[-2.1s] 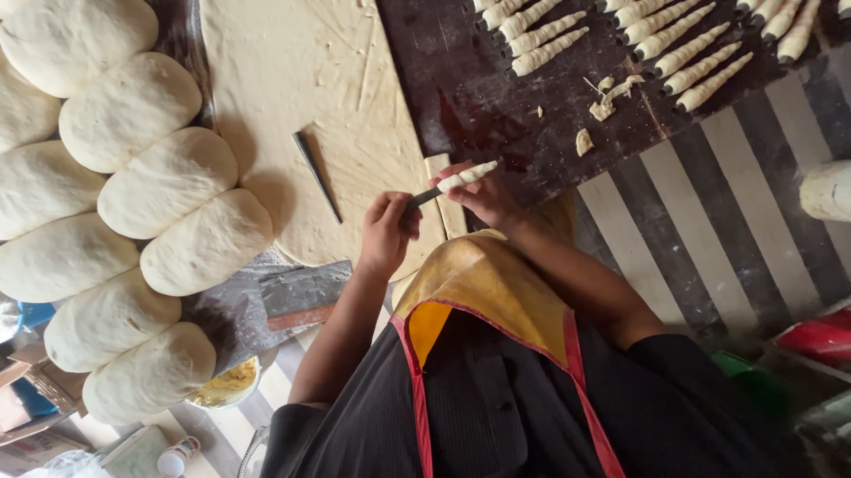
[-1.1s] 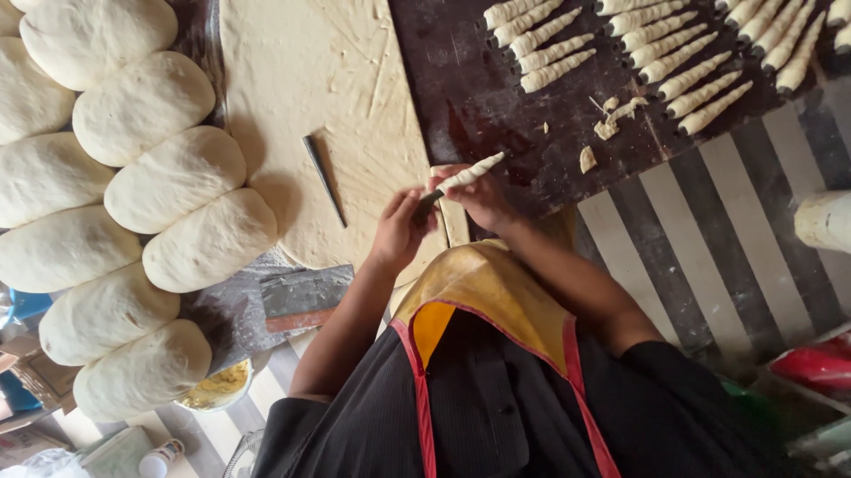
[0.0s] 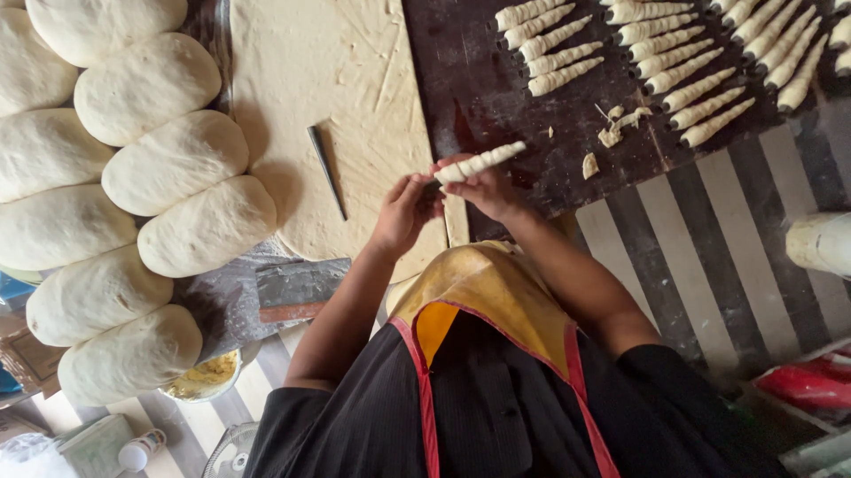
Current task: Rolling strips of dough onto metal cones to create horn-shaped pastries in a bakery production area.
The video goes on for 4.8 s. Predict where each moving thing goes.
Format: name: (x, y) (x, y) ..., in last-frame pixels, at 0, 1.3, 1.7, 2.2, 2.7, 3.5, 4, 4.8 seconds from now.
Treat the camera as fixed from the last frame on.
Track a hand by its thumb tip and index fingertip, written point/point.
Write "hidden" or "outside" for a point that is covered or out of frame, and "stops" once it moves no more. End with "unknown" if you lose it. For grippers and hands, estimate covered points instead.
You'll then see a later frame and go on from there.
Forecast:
metal cone wrapped in dough: (476, 163) (483, 162) (487, 159) (477, 148) (477, 152) (481, 162) (518, 151) outside
long dough strip: (456, 219) (459, 224) (465, 221) (463, 221) (463, 222) (457, 232) (447, 244) (464, 225)
left hand: (421, 182)/(427, 180) (433, 186)/(431, 185) (433, 185)/(433, 183) (436, 191)/(433, 189) (443, 195)/(430, 191) (448, 182)/(439, 170) (475, 174)/(469, 162) (474, 61)/(469, 32)
right hand: (447, 186)/(438, 168) (452, 187)/(444, 169) (454, 188)/(446, 181) (455, 184)/(448, 183) (451, 189)/(446, 187) (456, 197)/(460, 176) (470, 192)/(466, 179) (533, 217)/(535, 206)

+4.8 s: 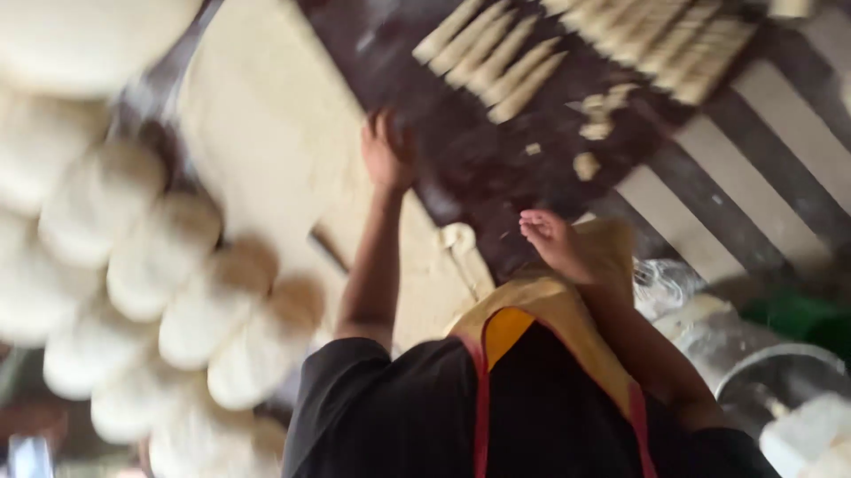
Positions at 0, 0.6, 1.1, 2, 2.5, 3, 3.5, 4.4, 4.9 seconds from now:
metal cone mold: (330, 250) (330, 287) (345, 268) (429, 241) (435, 239) (440, 246) (439, 244) (444, 235) (438, 228)
long dough strip: (465, 260) (460, 262) (457, 262) (454, 232) (456, 239) (450, 247) (437, 230) (452, 218) (453, 214)
left hand: (403, 126)/(387, 107) (305, 261)/(299, 260) (364, 308)/(359, 281) (429, 265)/(422, 252) (420, 271)/(418, 255) (418, 279)/(420, 268) (415, 281)/(421, 274) (416, 261)/(435, 261) (409, 258)/(422, 256)
right hand: (522, 226)/(521, 214) (439, 233)/(443, 225) (451, 238)/(440, 233) (461, 214)/(452, 213) (455, 221)/(445, 223) (443, 226)/(430, 205) (436, 226)/(421, 226) (445, 227)/(432, 220) (448, 226)/(437, 216)

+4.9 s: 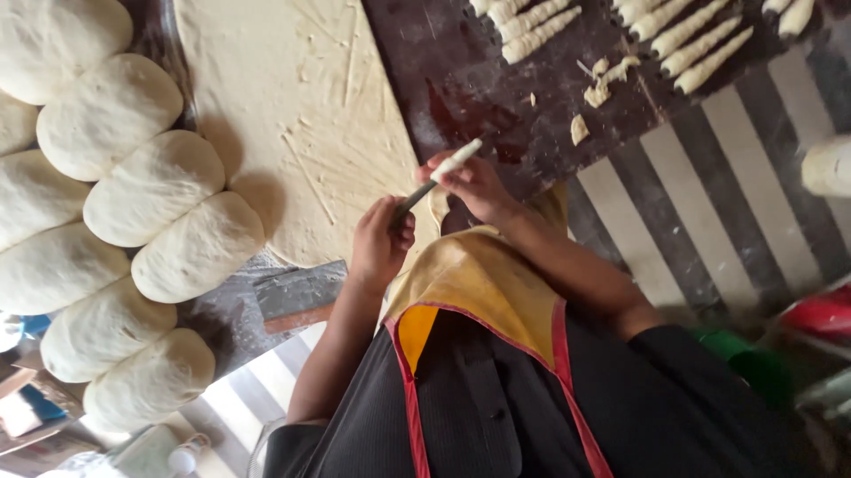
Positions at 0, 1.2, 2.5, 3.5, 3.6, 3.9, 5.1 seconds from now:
metal cone mold: (436, 178) (443, 170) (454, 172) (451, 147) (455, 146) (461, 158) (357, 202)
long dough strip: (449, 167) (448, 167) (456, 170) (451, 147) (455, 146) (461, 158) (357, 202)
left hand: (390, 200)/(404, 201) (389, 196)/(407, 197) (407, 204)/(411, 205) (421, 199)/(416, 199) (425, 196)/(422, 192) (437, 210)/(439, 176) (370, 234)/(359, 236)
right hand: (442, 178)/(433, 163) (428, 189)/(419, 171) (432, 198)/(425, 184) (436, 197)/(429, 185) (443, 190)/(432, 171) (443, 200)/(444, 185) (465, 169)/(462, 164)

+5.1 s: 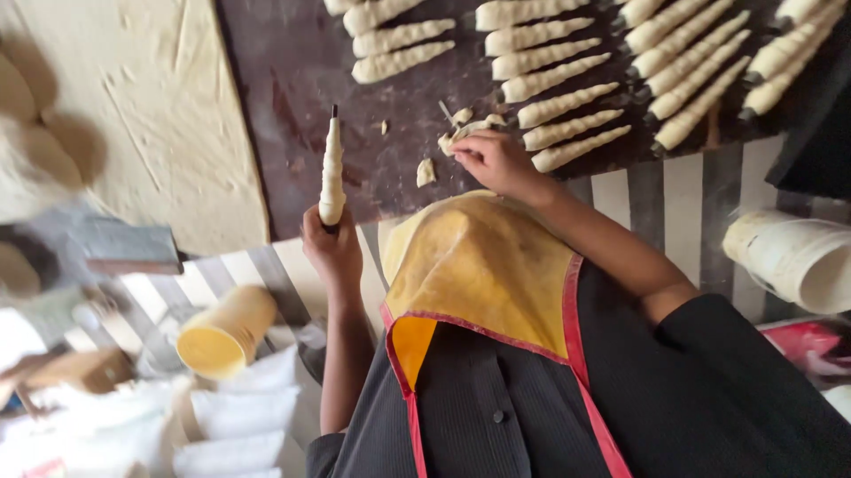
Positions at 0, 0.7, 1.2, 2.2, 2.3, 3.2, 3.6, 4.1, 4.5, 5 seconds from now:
metal cone mold: (332, 170) (363, 158) (500, 128) (483, 101) stops
long dough strip: (332, 170) (363, 158) (500, 128) (483, 101) stops
dough scraper with wooden handle: (129, 247) (129, 247) (129, 247) (129, 247) (129, 247) (351, 244) (492, 195) (505, 197) (453, 222) (447, 222)
small dough scrap: (425, 173) (457, 173) (576, 136) stops
left hand: (343, 207)/(329, 207) (368, 205)/(353, 198) (475, 188)/(463, 169) (431, 197)/(402, 175) (386, 206)/(358, 196) (345, 270)/(325, 263) (422, 215)/(433, 202) (428, 208)/(436, 202) (385, 242)/(388, 231) (381, 244)/(386, 232)
right hand: (458, 153)/(454, 146) (460, 175)/(457, 162) (490, 176)/(492, 165) (472, 193)/(466, 185) (469, 194)/(463, 188) (463, 201)/(467, 184) (455, 191)/(474, 176) (452, 186)/(470, 179) (458, 185)/(471, 186) (430, 223)/(424, 210)

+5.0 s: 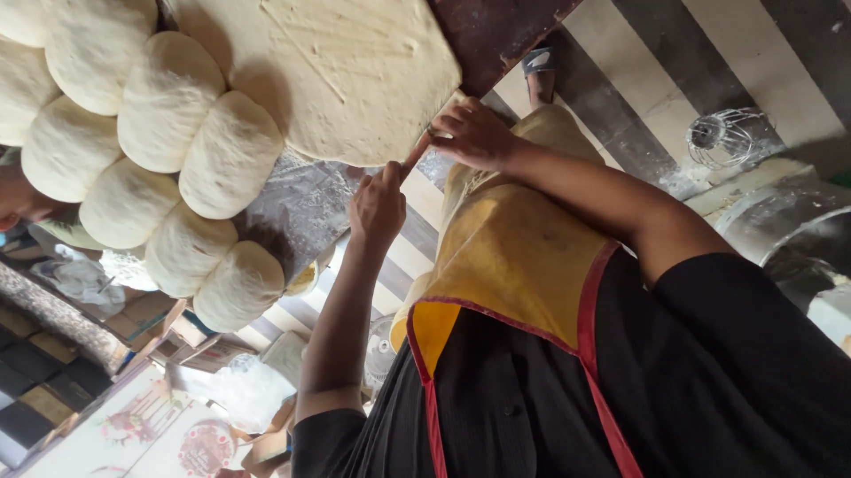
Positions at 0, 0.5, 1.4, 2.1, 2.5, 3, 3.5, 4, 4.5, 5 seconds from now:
dough scraper with wooden handle: (414, 155) (340, 236) (327, 232) stops
short dough strip: (448, 109) (446, 126) (504, 95) (498, 74) (469, 92) (513, 86) (499, 92) (503, 87) (506, 69) (485, 68)
left hand: (396, 189)/(395, 177) (341, 254)/(333, 251) (396, 138)/(392, 120) (430, 81)/(415, 72) (450, 99)/(427, 91) (474, 88)/(460, 83) (463, 85)/(456, 88) (452, 96)/(423, 76) (461, 92)/(440, 84) (427, 78)/(415, 78)
right hand: (443, 150)/(429, 140) (447, 139)/(445, 133) (512, 71)/(503, 66) (488, 69)/(483, 65) (473, 91)/(450, 74) (473, 82)/(459, 63) (489, 87)/(484, 92) (477, 84)/(456, 78) (464, 53)/(455, 44) (470, 59)/(466, 40)

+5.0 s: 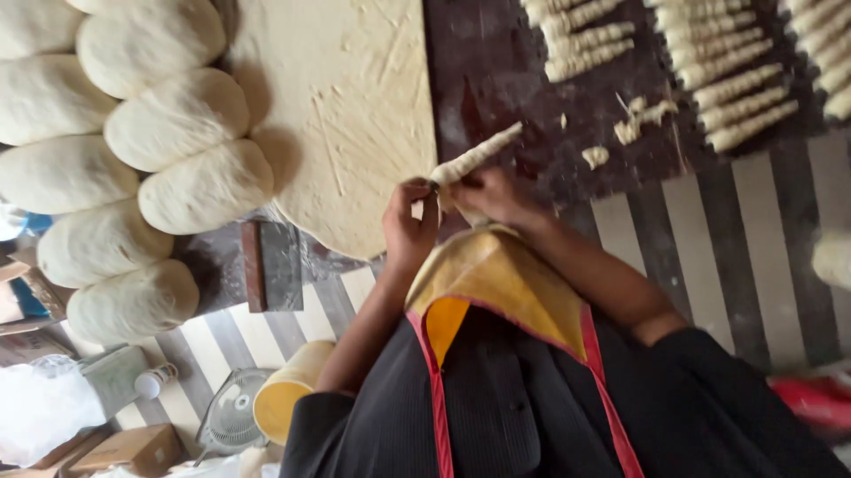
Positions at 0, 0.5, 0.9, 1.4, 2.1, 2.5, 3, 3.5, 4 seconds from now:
metal cone mold: (473, 155) (464, 144) (480, 149) (446, 151) (482, 132) (508, 117) (487, 139) (490, 162) (483, 155)
long dough strip: (477, 153) (467, 139) (488, 142) (447, 145) (485, 128) (514, 115) (495, 136) (497, 158) (490, 151)
short dough strip: (459, 206) (450, 199) (464, 202) (457, 203) (475, 209) (482, 165) (450, 188) (460, 203) (462, 210)
left hand: (428, 190)/(421, 186) (426, 190)/(419, 194) (438, 198)/(431, 194) (418, 182)/(408, 173) (509, 138)/(512, 123) (480, 126)/(474, 116) (433, 164)/(425, 157) (444, 193)/(440, 187) (436, 191)/(435, 183)
right hand: (452, 196)/(452, 185) (454, 190)/(445, 185) (457, 191)/(451, 185) (451, 187)/(443, 184) (481, 183)/(464, 186) (485, 177)/(470, 173) (459, 180)/(448, 182) (462, 186)/(456, 178) (458, 192)/(453, 186)

